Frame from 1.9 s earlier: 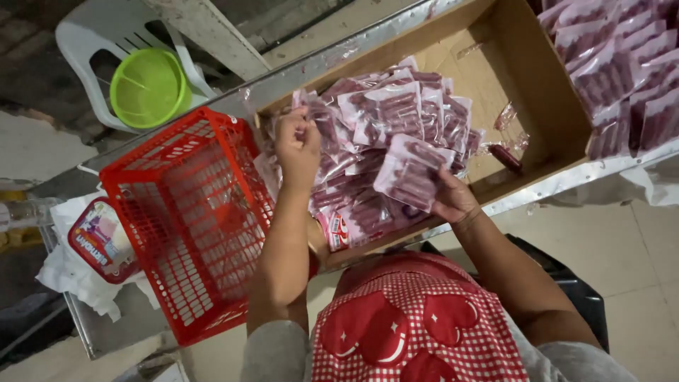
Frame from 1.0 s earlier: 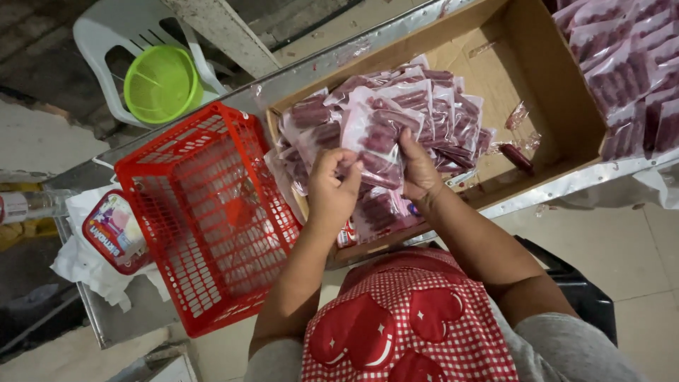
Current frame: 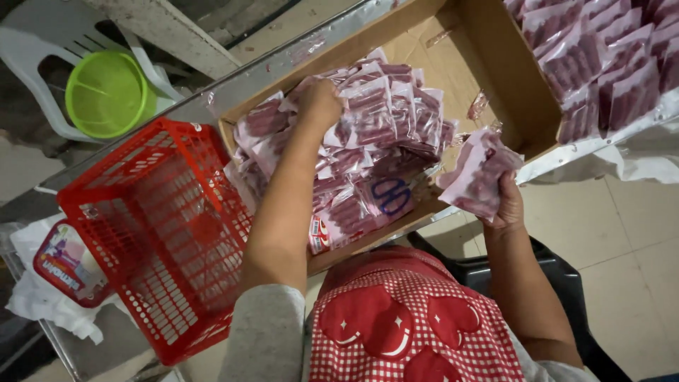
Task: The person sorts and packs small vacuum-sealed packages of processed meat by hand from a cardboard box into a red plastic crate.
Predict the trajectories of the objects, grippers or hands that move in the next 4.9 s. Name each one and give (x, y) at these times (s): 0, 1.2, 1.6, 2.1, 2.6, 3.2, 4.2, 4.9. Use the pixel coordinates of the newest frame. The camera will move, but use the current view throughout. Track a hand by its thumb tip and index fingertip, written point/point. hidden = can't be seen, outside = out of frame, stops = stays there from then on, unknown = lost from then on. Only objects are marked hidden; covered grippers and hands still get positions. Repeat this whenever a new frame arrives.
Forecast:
bunch of sealed sausage packs: (480, 174) (475, 142) (493, 153) (426, 138) (434, 128) (461, 137) (300, 223) (151, 247)
left hand: (345, 103)/(338, 97) (332, 104)/(317, 87) (330, 108)/(322, 104) (361, 86)/(355, 95) (300, 102)/(294, 93) (306, 95)/(301, 99) (286, 250)/(243, 196) (165, 254)/(143, 217)
right hand: (508, 162)/(489, 156) (457, 130)/(488, 108) (526, 143)/(509, 117) (482, 107)/(459, 90) (393, 95)/(414, 87) (419, 124)/(434, 122) (324, 209)/(328, 191) (166, 249)/(169, 246)

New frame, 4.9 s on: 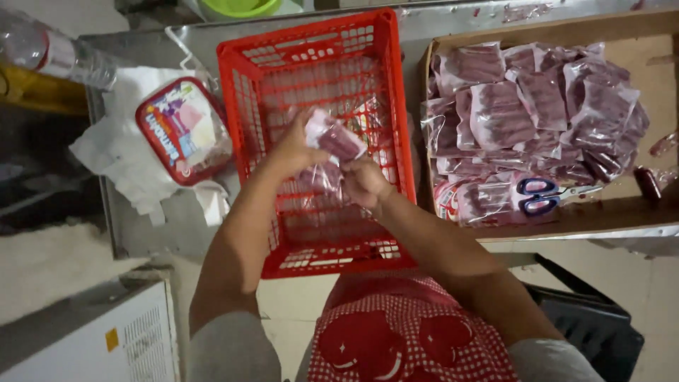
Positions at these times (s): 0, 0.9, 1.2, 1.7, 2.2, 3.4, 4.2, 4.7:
bunch of sealed sausage packs: (331, 151) (369, 60) (372, 49) stops
bunch of sealed sausage packs: hidden hidden hidden (610, 111) (604, 100) outside outside outside
left hand: (335, 165)/(316, 115) (353, 92)/(338, 44) (341, 88)/(319, 66) (493, 104)/(500, 85) (572, 99)/(565, 78) (614, 99)/(605, 96) outside/(678, 49) (624, 68)/(625, 66)
right hand: (338, 160)/(339, 158) (387, 73)/(369, 86) (357, 112)/(354, 116) (631, 133)/(644, 123) (600, 121)/(620, 110) outside outside outside

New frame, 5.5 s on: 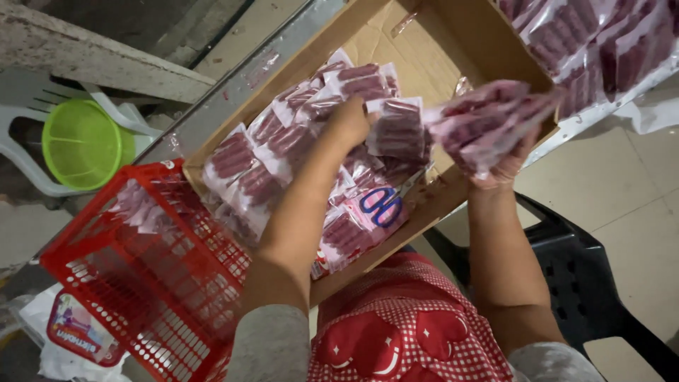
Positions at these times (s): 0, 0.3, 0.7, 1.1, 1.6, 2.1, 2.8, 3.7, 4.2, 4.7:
bunch of sealed sausage packs: (492, 125) (537, 116) (434, 140) (316, 177) (178, 290) (186, 222) (181, 239) stops
bunch of sealed sausage packs: hidden hidden hidden hidden hidden hidden hidden (299, 174) (330, 200) (388, 147)
left hand: (375, 112)/(364, 105) (381, 112)/(374, 108) (373, 97)/(374, 94) (305, 203)/(274, 143) (178, 312)/(136, 265) (205, 236)/(188, 205) (283, 207)/(274, 184) (307, 188)/(309, 179) (326, 242)/(328, 236) (288, 230)/(283, 229)
right hand: (538, 117)/(509, 81) (553, 125)/(524, 97) (473, 123)/(448, 116) (345, 163)/(332, 160) (204, 296)/(203, 283) (201, 298)/(204, 293) (373, 128)/(376, 120) (317, 159)/(312, 178) (351, 194)/(333, 187) (414, 125)/(383, 122)

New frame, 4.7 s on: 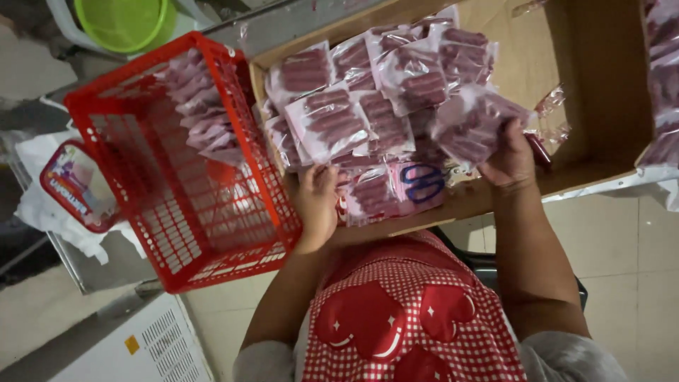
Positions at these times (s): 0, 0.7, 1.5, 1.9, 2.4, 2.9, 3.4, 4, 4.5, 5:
bunch of sealed sausage packs: (475, 125) (443, 137) (441, 156) (468, 156) (497, 159) (451, 155) (470, 147) (419, 155) (323, 188) (203, 243)
left hand: (335, 169)/(325, 166) (320, 126)/(303, 128) (427, 164)/(427, 152) (363, 111)/(356, 92) (377, 108)/(370, 106) (437, 118)/(431, 116) (314, 129)/(294, 121) (323, 129)/(320, 126) (312, 231)/(273, 161) (210, 258)/(203, 224)
right hand: (520, 112)/(480, 98) (494, 124)/(455, 104) (494, 154)/(433, 131) (501, 162)/(476, 137) (541, 156)/(511, 134) (479, 141)/(449, 130) (505, 145)/(478, 127) (459, 136)/(428, 139) (319, 191)/(321, 194) (188, 270)/(219, 217)

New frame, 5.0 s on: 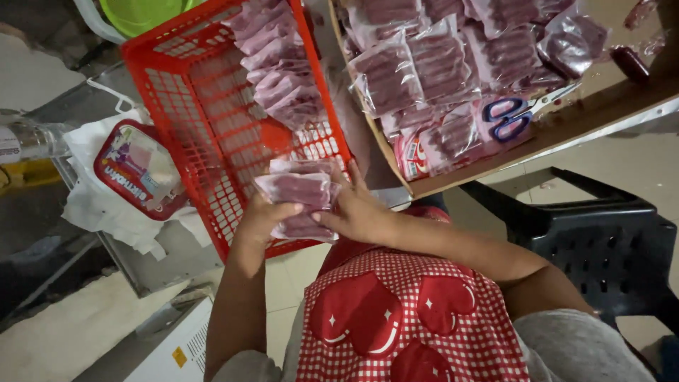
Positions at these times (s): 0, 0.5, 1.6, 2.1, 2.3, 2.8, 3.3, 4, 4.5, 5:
bunch of sealed sausage packs: (300, 199) (304, 154) (314, 121) (320, 121) stops
bunch of sealed sausage packs: (507, 11) (507, 11) (507, 11) outside outside (516, 7) outside outside outside outside
left hand: (319, 209)/(304, 174) (308, 172)/(295, 127) (340, 118)/(336, 102) (493, 88)/(491, 69) (501, 59)/(497, 40) (500, 4)/outside outside outside outside outside
right hand: (303, 220)/(323, 163) (317, 232)/(316, 188) (513, 71)/(516, 59) outside (528, 11)/(530, 5) (519, 32)/(526, 1) outside outside outside outside

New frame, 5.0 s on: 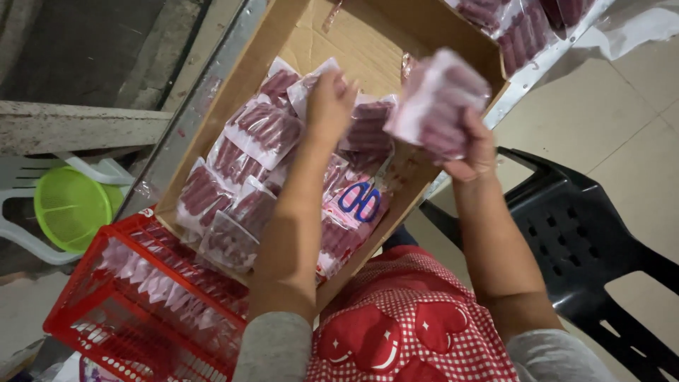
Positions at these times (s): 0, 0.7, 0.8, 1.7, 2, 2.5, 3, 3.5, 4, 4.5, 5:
bunch of sealed sausage packs: (440, 104) (471, 128) (450, 126) (478, 127) (458, 122) (428, 121) (482, 108) (424, 140) (282, 266) (191, 330) outside
left hand: (361, 88)/(352, 77) (374, 108)/(370, 108) (391, 111)/(386, 111) (305, 93)/(299, 81) (313, 77)/(311, 81) (367, 85)/(368, 74) (353, 128)/(347, 119) (338, 132)/(332, 116) (239, 214)/(254, 206) (179, 327)/(199, 297) outside/(127, 381)
right hand: (468, 106)/(447, 99) (505, 118)/(480, 96) (484, 117)/(466, 96) (511, 109)/(493, 91) (497, 118)/(445, 81) (467, 105)/(423, 81) (555, 141)/(506, 120) (517, 171)/(476, 150) (325, 205)/(305, 193) (246, 264)/(240, 258) outside/(189, 350)

